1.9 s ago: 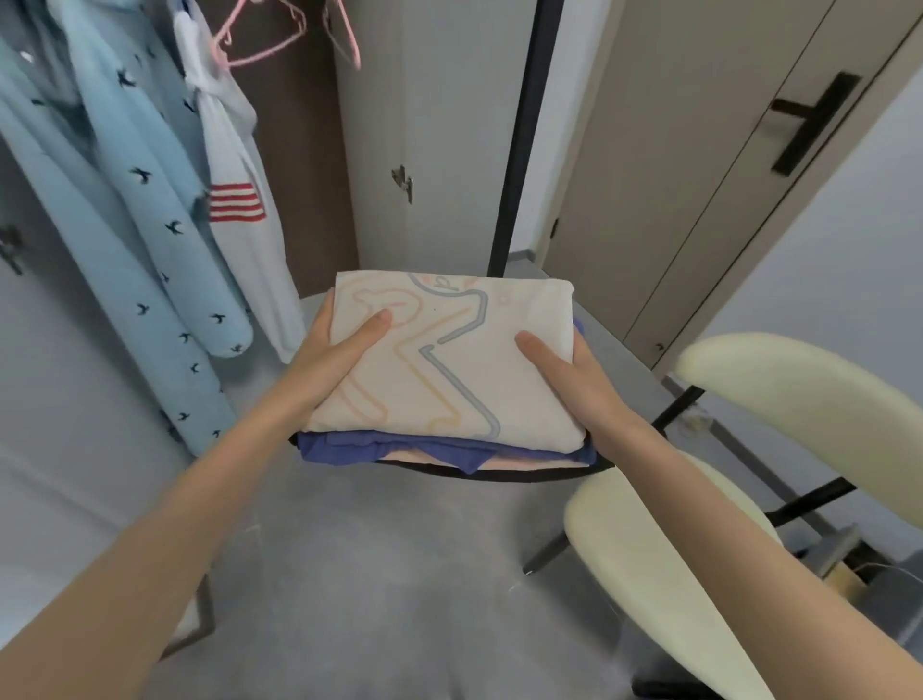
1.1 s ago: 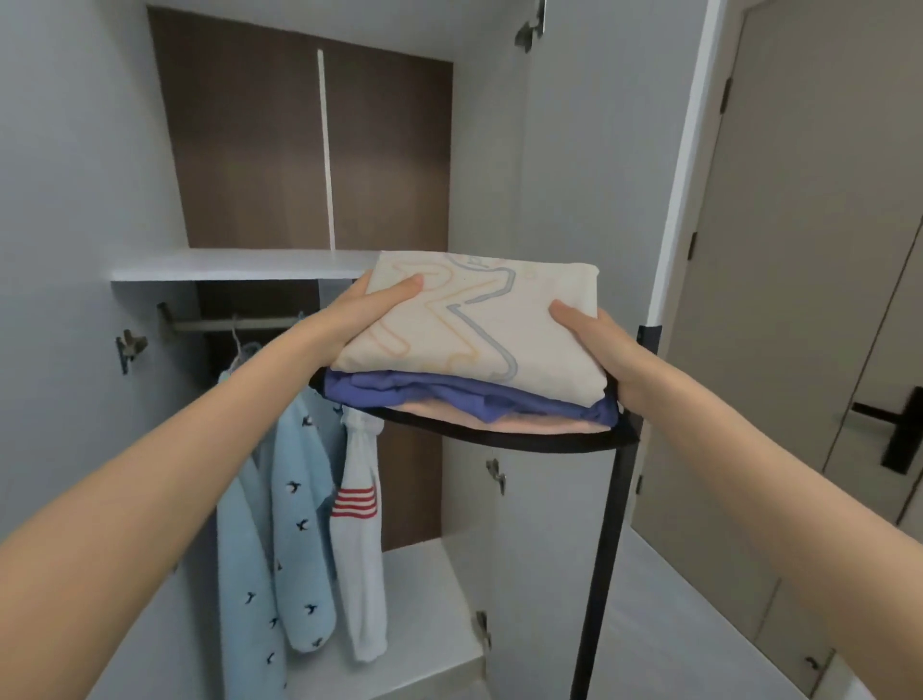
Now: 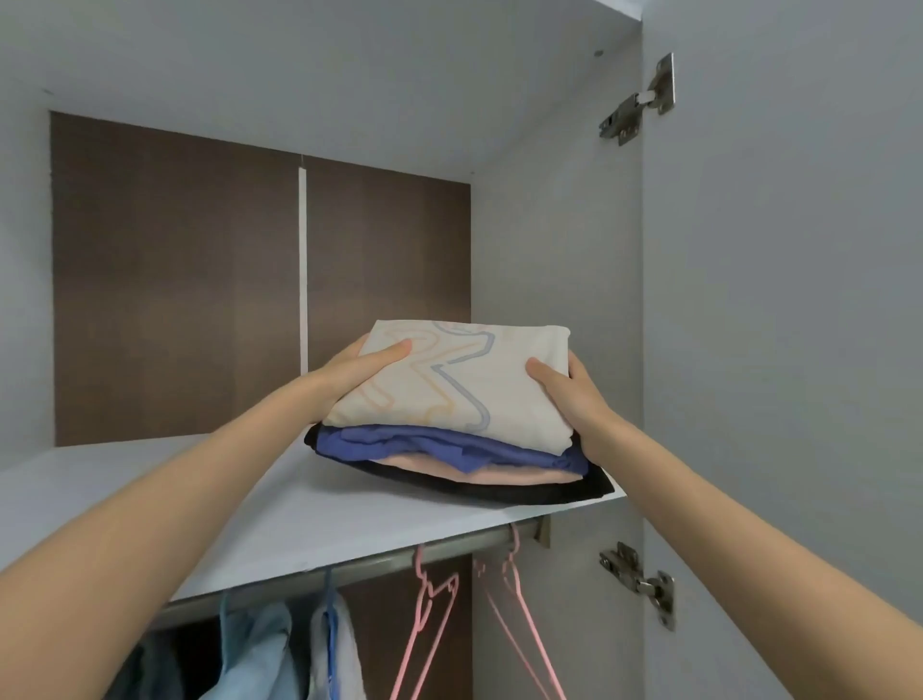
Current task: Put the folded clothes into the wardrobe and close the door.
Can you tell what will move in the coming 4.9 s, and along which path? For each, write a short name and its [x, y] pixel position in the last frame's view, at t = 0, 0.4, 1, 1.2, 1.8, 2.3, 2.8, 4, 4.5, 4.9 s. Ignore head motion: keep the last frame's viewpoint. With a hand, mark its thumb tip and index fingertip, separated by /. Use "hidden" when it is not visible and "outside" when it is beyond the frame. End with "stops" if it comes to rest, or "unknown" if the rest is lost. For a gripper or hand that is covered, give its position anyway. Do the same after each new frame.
stack of folded clothes: [456, 411] [458, 425] [457, 426] [458, 426] [466, 421] [481, 408] [474, 405] [481, 408] stops
left hand: [417, 343]/[416, 341] [417, 370]/[397, 365] [429, 409]/[423, 368] [408, 473]/[420, 391] [401, 438]/[407, 386] [406, 417]/[418, 376] [413, 413]/[422, 371] outside/[164, 590] unknown
right hand: [529, 361]/[538, 347] [515, 385]/[531, 372] [482, 437]/[476, 378] [500, 484]/[475, 395] [465, 456]/[452, 388] [441, 426]/[451, 386] [442, 432]/[443, 377] [434, 654]/[402, 566] unknown

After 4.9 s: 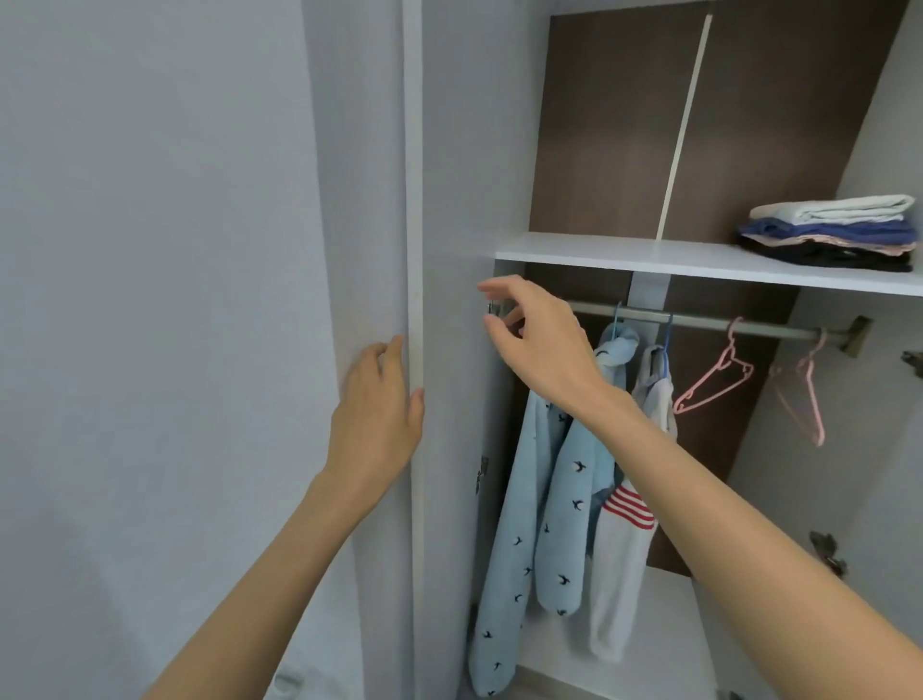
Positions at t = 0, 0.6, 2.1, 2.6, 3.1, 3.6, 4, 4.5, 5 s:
plain white wardrobe door: [454, 361] [448, 352] [578, 308] [574, 311] [574, 303] [584, 337] stops
white wardrobe door with black handle: [887, 534] [887, 534] [887, 534] [887, 534] [887, 534] [887, 534] [887, 534] [887, 534] outside
left hand: [417, 386]/[395, 332] [428, 391]/[400, 333] [641, 389]/[654, 347] [637, 378]/[652, 339] [641, 378]/[651, 338] [650, 388]/[651, 349] [678, 476]/[677, 439] outside outside
right hand: [487, 312]/[479, 281] [401, 264]/[435, 178] [706, 256]/[697, 244] [700, 254]/[686, 254] [702, 254]/[696, 252] [726, 337]/[717, 319] [771, 504]/[756, 471] outside outside

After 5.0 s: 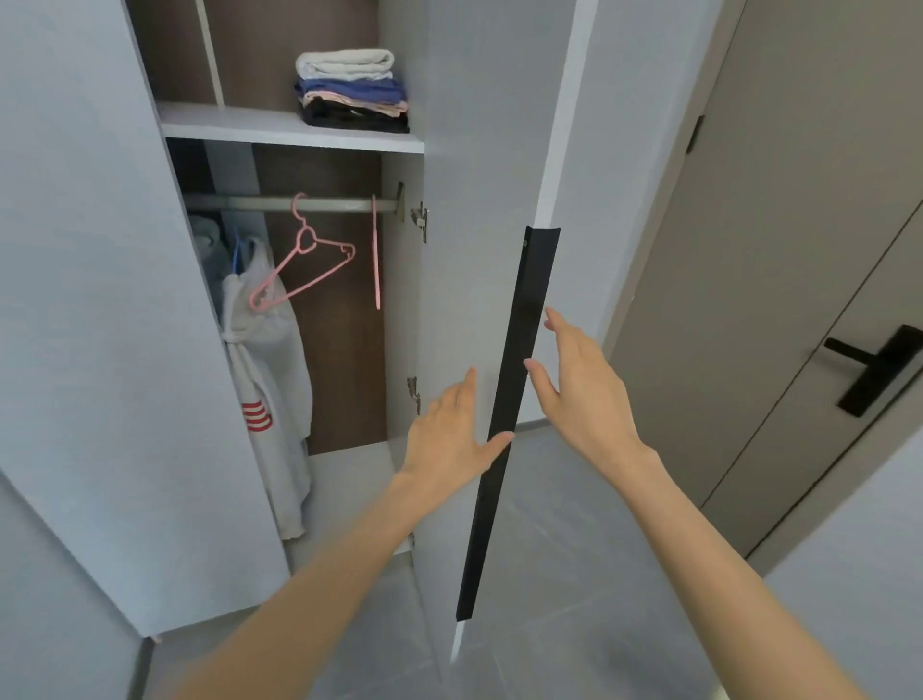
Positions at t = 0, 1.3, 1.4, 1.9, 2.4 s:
white wardrobe door with black handle: [476, 303] [374, 266] [376, 260] [393, 235] [404, 237]
left hand: [509, 426]/[468, 361] [266, 383]/[245, 367] [248, 370]/[229, 354] [222, 326]/[139, 259] [221, 310]/[151, 254]
right hand: [532, 356]/[550, 308] [232, 302]/[244, 293] [212, 291]/[225, 285] [184, 252]/[196, 250] [190, 238]/[202, 237]

